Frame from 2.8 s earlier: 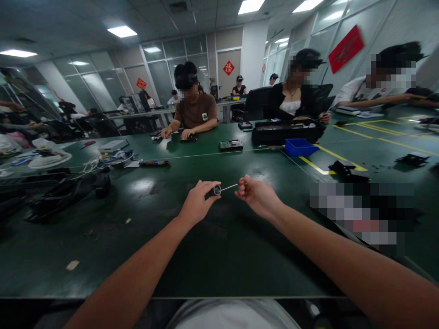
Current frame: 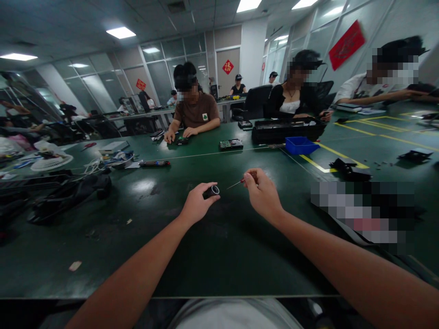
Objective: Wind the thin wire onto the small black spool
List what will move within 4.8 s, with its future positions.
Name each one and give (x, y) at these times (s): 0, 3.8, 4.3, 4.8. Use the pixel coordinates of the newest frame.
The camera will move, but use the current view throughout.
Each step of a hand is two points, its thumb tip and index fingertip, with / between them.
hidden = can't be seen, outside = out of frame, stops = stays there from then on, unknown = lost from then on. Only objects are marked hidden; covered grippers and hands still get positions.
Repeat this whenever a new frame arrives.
small black spool with silver rim: hidden (72, 202) (203, 189) (218, 194)
left hand: (217, 196)/(217, 184) (92, 192)/(88, 188) (210, 198)/(215, 187) (223, 200)/(226, 190)
right hand: (246, 174)/(243, 178) (232, 187)/(232, 186) (231, 186)/(232, 189) (245, 175)/(241, 179)

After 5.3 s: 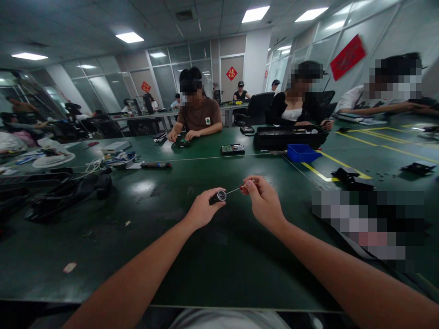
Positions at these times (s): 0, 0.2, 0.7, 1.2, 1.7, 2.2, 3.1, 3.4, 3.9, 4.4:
thin screwdriver with red handle: (238, 189) (236, 189) (236, 189) (235, 191) (237, 191) (238, 189) (237, 191) (238, 192) (238, 191) (241, 180)
small black spool with silver rim: (218, 196) (217, 195) (216, 195) (216, 195) (217, 197) (218, 196) (217, 197) (218, 197) (216, 195) (209, 187)
left hand: (223, 203)/(226, 190) (222, 202)/(224, 189) (221, 200)/(222, 187) (221, 201)/(223, 189) (222, 202)/(223, 190) (222, 201)/(225, 189) (223, 203)/(224, 191) (223, 203)/(224, 191) (220, 201)/(222, 189) (215, 190)/(214, 182)
right hand: (247, 181)/(243, 183) (244, 181)/(242, 184) (242, 180)/(243, 188) (241, 185)/(239, 189) (243, 184)/(238, 184) (249, 175)/(246, 183) (242, 184)/(240, 188) (244, 184)/(242, 184) (248, 177)/(246, 184) (252, 176)/(248, 175)

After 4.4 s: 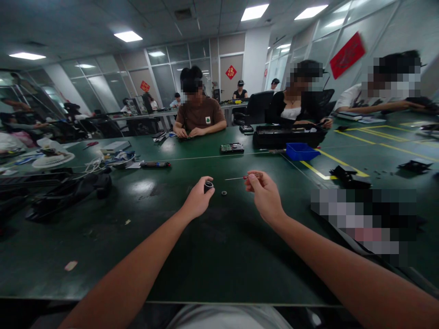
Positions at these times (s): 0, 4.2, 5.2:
small black spool with silver rim: hidden (36, 198) (216, 199)
left hand: (214, 188)/(214, 181) (38, 194)/(44, 183) (220, 205)/(225, 194)

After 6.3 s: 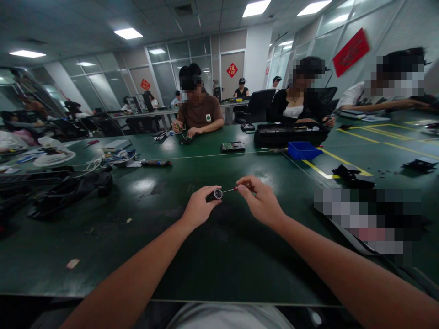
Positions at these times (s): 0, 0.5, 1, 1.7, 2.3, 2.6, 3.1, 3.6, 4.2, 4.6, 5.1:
right hand: (239, 185)/(236, 186) (241, 180)/(239, 184) (250, 171)/(245, 179) (240, 181)/(239, 184) (241, 180)/(239, 184) (240, 180)/(239, 185) (240, 182)/(238, 185) (240, 182)/(238, 185) (239, 183)/(238, 186) (245, 180)/(243, 183) (243, 181)/(243, 184)

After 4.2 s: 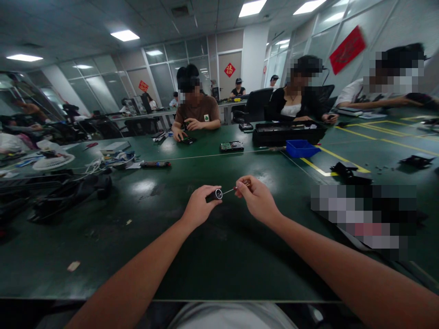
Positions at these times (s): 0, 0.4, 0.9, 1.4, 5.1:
thin screwdriver with red handle: (233, 189) (237, 187) (237, 188) (239, 182) (234, 187)
right hand: (238, 182)/(236, 186) (243, 179)/(242, 182) (242, 180)/(241, 183) (244, 178)/(242, 179) (240, 182)/(236, 183)

